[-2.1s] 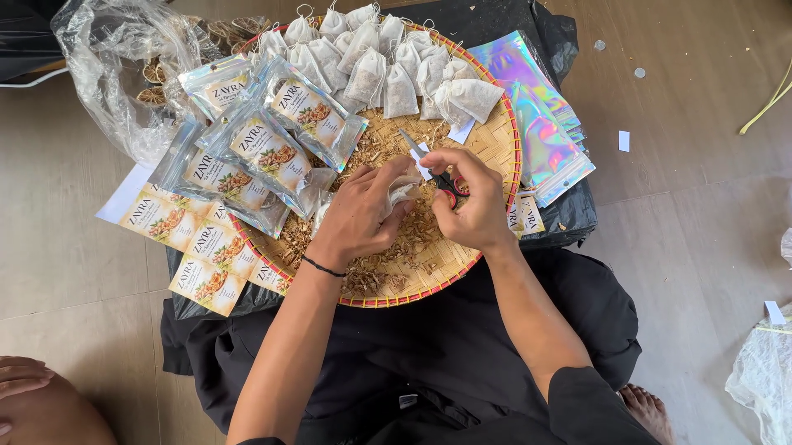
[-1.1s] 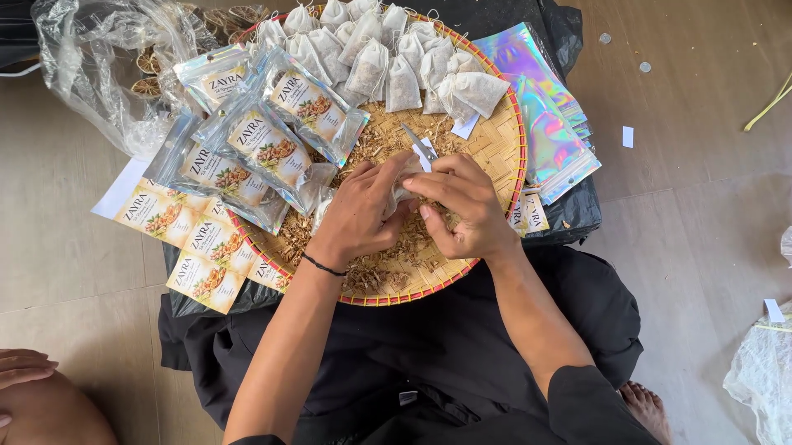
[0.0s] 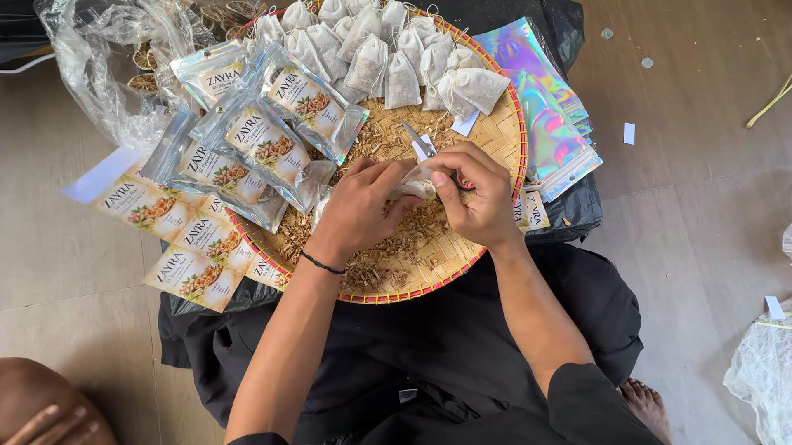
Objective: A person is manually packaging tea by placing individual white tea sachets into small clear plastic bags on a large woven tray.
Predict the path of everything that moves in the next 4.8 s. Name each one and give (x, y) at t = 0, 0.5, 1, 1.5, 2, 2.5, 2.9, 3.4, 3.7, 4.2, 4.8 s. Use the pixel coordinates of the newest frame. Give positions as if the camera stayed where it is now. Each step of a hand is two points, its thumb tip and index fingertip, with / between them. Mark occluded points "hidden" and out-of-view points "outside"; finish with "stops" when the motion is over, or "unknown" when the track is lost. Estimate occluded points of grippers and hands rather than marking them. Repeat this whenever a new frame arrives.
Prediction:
small clear plastic bag with tea sachet: (416, 183) (415, 170) (416, 166) (407, 166) (399, 173) (399, 177) (400, 180) (403, 177) (412, 171) (425, 161) (410, 165)
dried citrus slice: hidden hidden hidden hidden hidden hidden hidden (119, 47) (213, 56) (423, 155) (415, 168)
left hand: (416, 200)/(418, 165) (417, 188)/(398, 182) (417, 189)/(400, 175) (338, 143)/(337, 130) (99, 78)/(89, 64) (114, 74)/(104, 59) (140, 72)/(125, 68) (115, 63)/(117, 63) (221, 52)/(210, 63) (411, 161)/(427, 160) (400, 160)/(407, 167)
right hand: (436, 168)/(425, 165) (443, 165)/(425, 172) (422, 178)/(415, 179) (417, 173)/(409, 169) (415, 177)/(406, 171) (415, 181)/(406, 175) (415, 187)/(406, 178) (419, 184)/(412, 174) (424, 177)/(421, 172) (420, 171)/(424, 172) (421, 175)/(415, 172)

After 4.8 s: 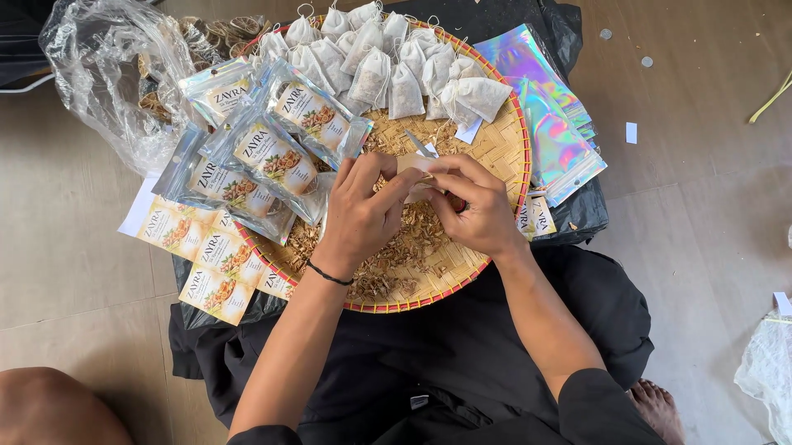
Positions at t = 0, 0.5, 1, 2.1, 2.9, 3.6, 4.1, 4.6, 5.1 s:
left hand: (406, 172)/(413, 179) (414, 182)/(408, 186) (408, 180)/(405, 184) (411, 196)/(411, 182) (420, 197)/(424, 187) (416, 192)/(412, 192) (417, 187)/(413, 186) (415, 188)/(415, 188) (412, 198)/(434, 190)
right hand: (426, 185)/(420, 184) (426, 188)/(422, 188) (427, 190)/(421, 185) (429, 188)/(432, 190) (433, 193)/(434, 196) (426, 195)/(427, 184) stops

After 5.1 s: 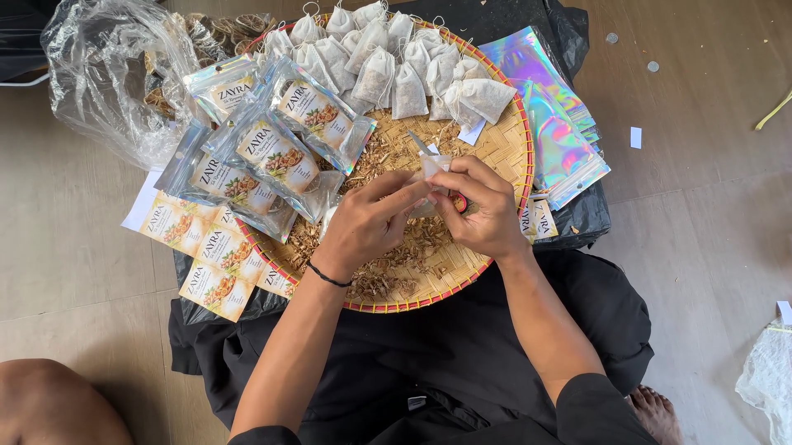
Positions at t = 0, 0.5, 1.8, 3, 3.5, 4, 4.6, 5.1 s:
small clear plastic bag with tea sachet: (429, 183) (425, 185) (423, 202) (424, 209) (420, 207) (420, 202) (424, 199) (426, 200)
left hand: (414, 197)/(436, 189) (410, 191)/(429, 189) (409, 194)/(398, 155) (387, 191)/(424, 190) (387, 190)/(415, 193) (407, 196)/(415, 197) (403, 190)/(416, 189) (401, 188)/(416, 186)
right hand: (429, 188)/(427, 182) (433, 190)/(446, 157) (440, 192)/(453, 196) (447, 185)/(441, 188) (446, 201)/(435, 198) (441, 192)/(451, 178) (441, 194)/(432, 182) (449, 192)/(440, 186)

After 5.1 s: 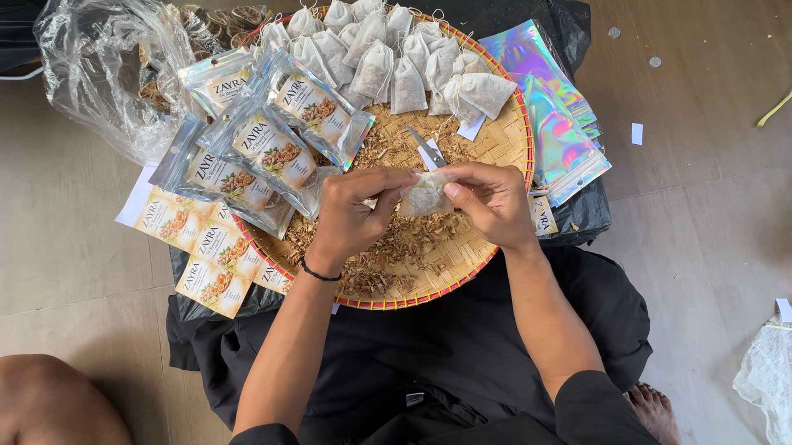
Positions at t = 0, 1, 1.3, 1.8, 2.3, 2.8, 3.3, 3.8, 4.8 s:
small clear plastic bag with tea sachet: (426, 194) (423, 192) (420, 179) (400, 184) (378, 194) (348, 206) (341, 202) stops
dried citrus slice: (424, 197) (422, 194) (420, 182) hidden hidden hidden (342, 201) stops
clear packet with tea sachet and citrus slice: (326, 216) (326, 216) (326, 216) (344, 221) (334, 222) (311, 226) stops
left hand: (400, 182)/(416, 181) (395, 179)/(419, 177) (340, 143)/(348, 131) (352, 219)/(316, 214) (339, 219)/(302, 202) (317, 229)/(283, 214) (308, 225)/(285, 210) (299, 202)/(281, 186) (471, 298)/(464, 255)
right hand: (449, 186)/(440, 180) (443, 183)/(438, 177) (445, 176)/(436, 172) (414, 192)/(403, 189) (384, 210)/(377, 203) (342, 227)/(336, 216) (355, 243)/(329, 213) (414, 213)/(393, 194) (553, 141)/(547, 139)

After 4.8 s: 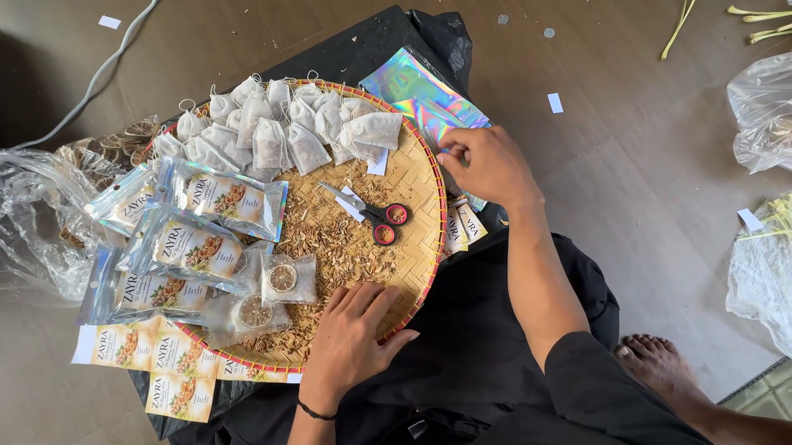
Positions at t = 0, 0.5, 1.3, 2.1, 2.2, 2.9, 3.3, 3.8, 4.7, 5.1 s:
small clear dotted plastic bag: hidden (443, 153) (332, 244) (314, 217) (322, 216) (331, 228) (336, 241) (342, 245) (348, 251) (347, 253)
left hand: (417, 331)/(398, 291) (422, 337)/(399, 298) (347, 228)/(318, 187) (306, 211)/(294, 214) (314, 217)/(300, 218) (346, 237)/(339, 210) (341, 233)/(354, 201) (337, 243)/(356, 209) (337, 249)/(359, 215) (336, 252)/(362, 218)
right hand: (448, 157)/(443, 156) (465, 150)/(451, 152) (328, 214)/(317, 223) (333, 222)/(323, 205) (339, 232)/(327, 211) (344, 224)/(339, 234) (341, 216)/(338, 214) (339, 214)/(340, 217) (344, 217)/(339, 220) (348, 215)/(347, 223)

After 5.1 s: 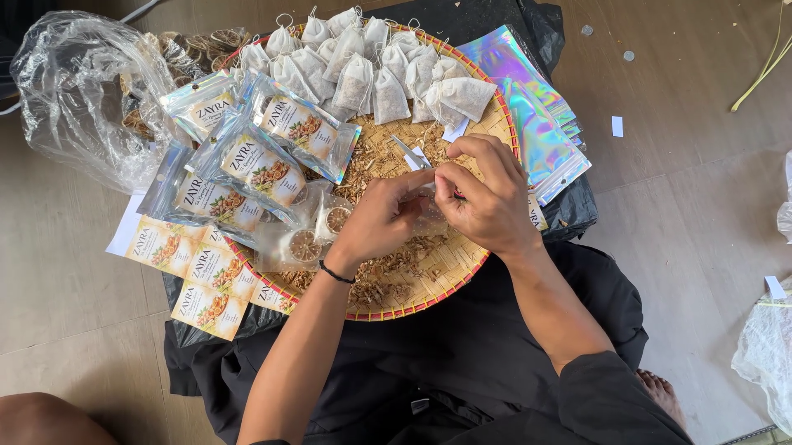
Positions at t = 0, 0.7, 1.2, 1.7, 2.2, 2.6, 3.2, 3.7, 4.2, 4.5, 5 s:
small clear dotted plastic bag: (426, 208) (418, 182) (411, 170) (416, 179) (409, 179) (412, 182) (411, 176) (409, 175) (413, 177) (419, 182) (416, 187)
white tea sachet: (467, 96) (467, 96) (467, 96) (467, 96) (467, 96) (467, 96) (454, 95) (470, 129) (463, 173) (444, 173) (425, 188)
left hand: (410, 206)/(446, 178) (410, 187)/(430, 158) (414, 179)/(423, 158) (423, 203)/(439, 150) (415, 205)/(433, 166) (431, 215)/(438, 180) (433, 212)/(416, 192) (431, 207)/(414, 190) (424, 213)/(421, 188) (431, 220)/(438, 190) (435, 221)/(436, 190)
right hand: (443, 169)/(441, 176) (463, 157)/(446, 159) (425, 180)/(422, 168) (431, 180)/(434, 188) (417, 196)/(410, 183) (422, 204)/(417, 215) (464, 108)/(447, 71) (470, 134)/(466, 128) (471, 171)/(481, 160) (456, 172)/(471, 158) (426, 185)/(427, 177)

